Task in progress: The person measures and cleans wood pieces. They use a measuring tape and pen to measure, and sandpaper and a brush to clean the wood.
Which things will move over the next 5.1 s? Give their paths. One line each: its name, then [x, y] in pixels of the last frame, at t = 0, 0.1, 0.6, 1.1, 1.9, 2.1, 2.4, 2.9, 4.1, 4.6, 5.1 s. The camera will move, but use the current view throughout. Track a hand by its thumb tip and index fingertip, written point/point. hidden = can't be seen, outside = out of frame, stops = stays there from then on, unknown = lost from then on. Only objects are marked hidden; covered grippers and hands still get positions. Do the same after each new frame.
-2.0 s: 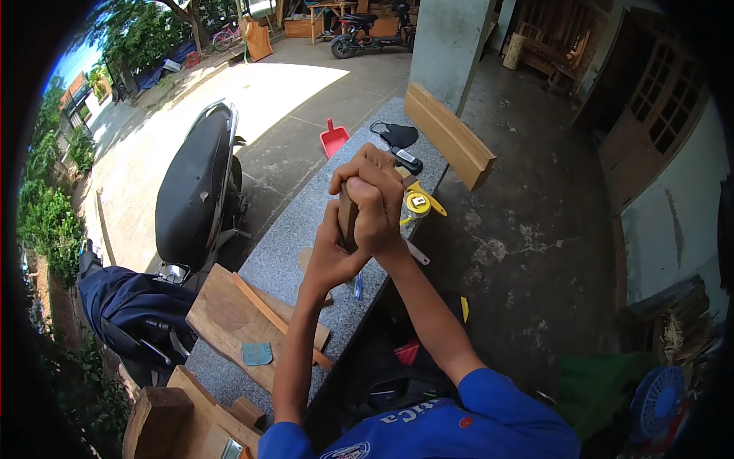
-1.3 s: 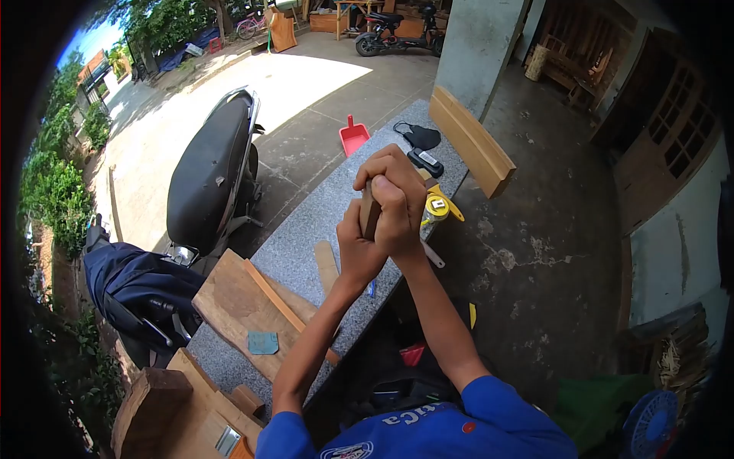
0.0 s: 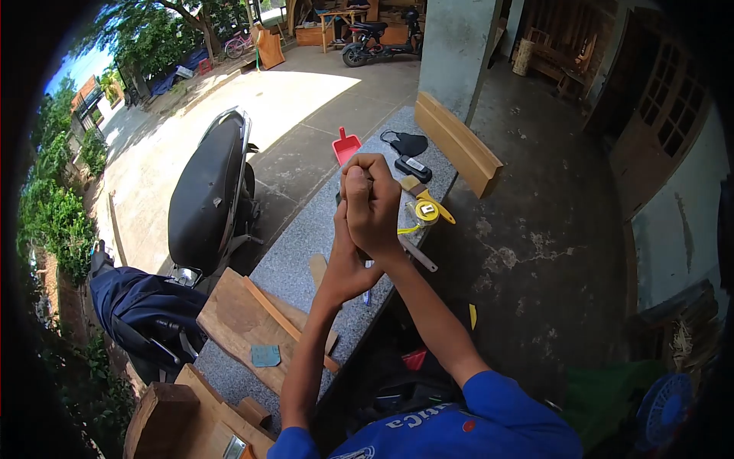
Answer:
long dark wooden bar: [357, 216] [354, 212] [368, 214] [382, 213] [385, 213] [379, 213] [375, 223] [367, 224] [353, 225] [361, 226] [360, 234]
grey-green sandpaper sheet: [339, 200] [333, 197] [355, 221] [359, 231] [357, 234] [365, 226] [355, 275] [355, 257] [335, 254] [354, 224] [341, 231]
left hand: [392, 260]/[362, 204] [385, 250]/[353, 199] [384, 262]/[359, 217] [390, 268]/[364, 226] [385, 284]/[360, 218] [404, 277]/[368, 191] [376, 298]/[359, 245] [390, 287]/[364, 237] [370, 274]/[338, 233] [398, 260]/[358, 195] [352, 251]/[342, 209]
right hand: [351, 171]/[346, 174] [345, 161]/[341, 164] [384, 153]/[373, 158] [404, 159]/[384, 163] [404, 157]/[385, 164] [390, 174]/[368, 179] [390, 176]/[366, 180] [381, 180]/[358, 183] [341, 174]/[341, 179] [347, 173]/[349, 178] [331, 177]/[336, 180]

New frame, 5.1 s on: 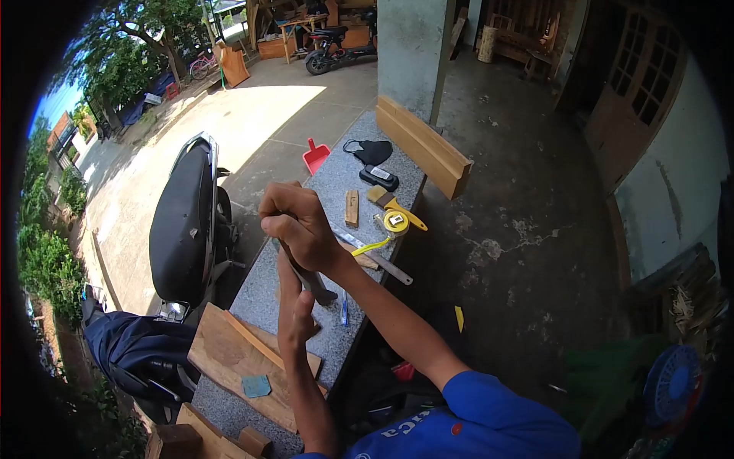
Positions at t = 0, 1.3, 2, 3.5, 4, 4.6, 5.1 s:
long dark wooden bar: [310, 275] [303, 287] [296, 294] [265, 275] [260, 271] [261, 281] [265, 276]
grey-green sandpaper sheet: [296, 270] [281, 303] [303, 283] [291, 303] [275, 281] [291, 302] [290, 300]
left hand: [305, 293]/[298, 243] [240, 273]/[256, 240] [246, 256]/[258, 223] [221, 237]/[235, 225] [218, 238]/[232, 229] [204, 237]/[218, 227] [213, 230]/[227, 221]
right hand: [271, 222]/[278, 222] [237, 252]/[244, 229] [307, 264]/[304, 249] [287, 277]/[268, 245] [272, 267]/[262, 230] [292, 286]/[284, 261] [299, 288]/[292, 265]

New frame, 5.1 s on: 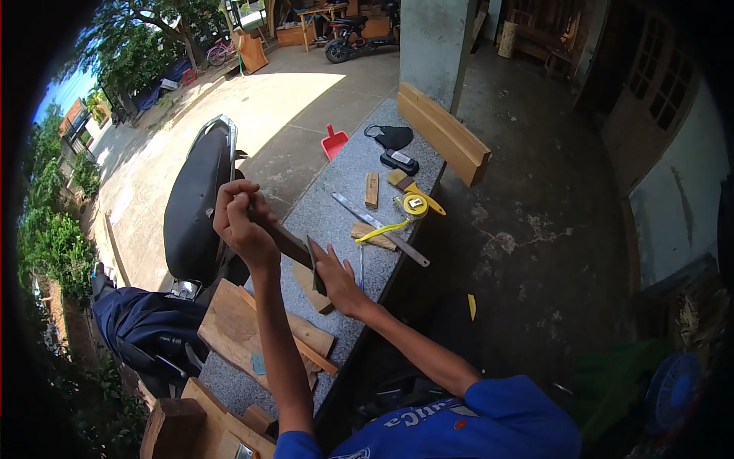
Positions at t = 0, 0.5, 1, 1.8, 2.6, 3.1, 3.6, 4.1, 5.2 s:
long dark wooden bar: [288, 243] [287, 235] [298, 247] [311, 240] [324, 238] [313, 234] [326, 244] [310, 230] [303, 230]
grey-green sandpaper sheet: [313, 265] [304, 245] [333, 267] [361, 227] stops
yellow-handled paintbrush: [414, 190] [414, 190] [414, 190] [410, 187] [444, 181] [380, 252] [370, 241] [346, 255] [343, 262]
left hand: [238, 195]/[254, 186] [241, 191]/[258, 182] [252, 195]/[268, 188] [259, 184]/[279, 198] [283, 175]/[302, 186] [291, 160]/[312, 161] [295, 166]/[320, 173] [269, 168]/[291, 171] [268, 165]/[290, 165]
right hand: [318, 261]/[312, 240] [312, 249]/[304, 230] [331, 259]/[330, 263] [420, 189]/[426, 182] [431, 178]/[432, 174] [357, 256]/[344, 252] [349, 235]/[344, 230] [332, 255]/[330, 248] [327, 263]/[325, 255]

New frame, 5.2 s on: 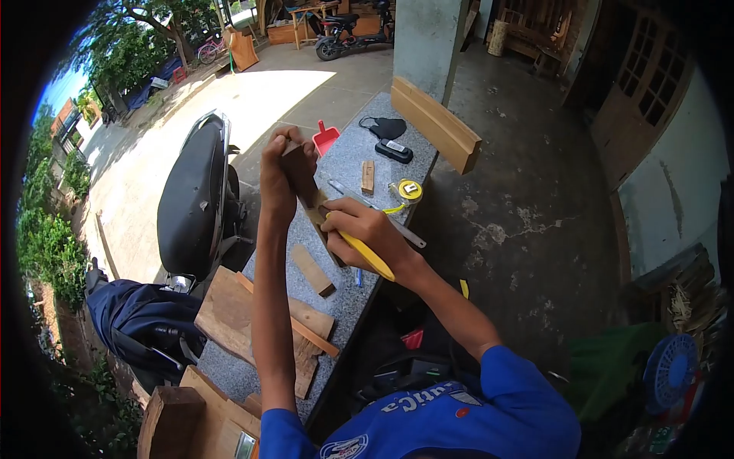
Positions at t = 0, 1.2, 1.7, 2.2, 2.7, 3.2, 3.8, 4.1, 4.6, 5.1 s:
yellow-handled paintbrush: [347, 235] [350, 254] [371, 208] [354, 270] [355, 214] [348, 254] [353, 241] [354, 209] [353, 270] [346, 260]
left hand: [280, 137]/[300, 140] [286, 137]/[307, 141] [292, 133]/[314, 134] [266, 129]/[283, 129] [266, 122]/[291, 123] [277, 120]/[289, 127] [272, 119]/[283, 132] [270, 125]/[291, 131] [269, 130]/[289, 140] [259, 136]/[284, 147]
right hand: [334, 233]/[333, 224] [341, 253]/[340, 246] [351, 208]/[351, 202] [355, 273]/[349, 273] [338, 216]/[336, 214] [350, 261]/[340, 257] [346, 244]/[342, 243] [334, 218]/[334, 216] [342, 270]/[344, 267] [332, 258]/[337, 256]

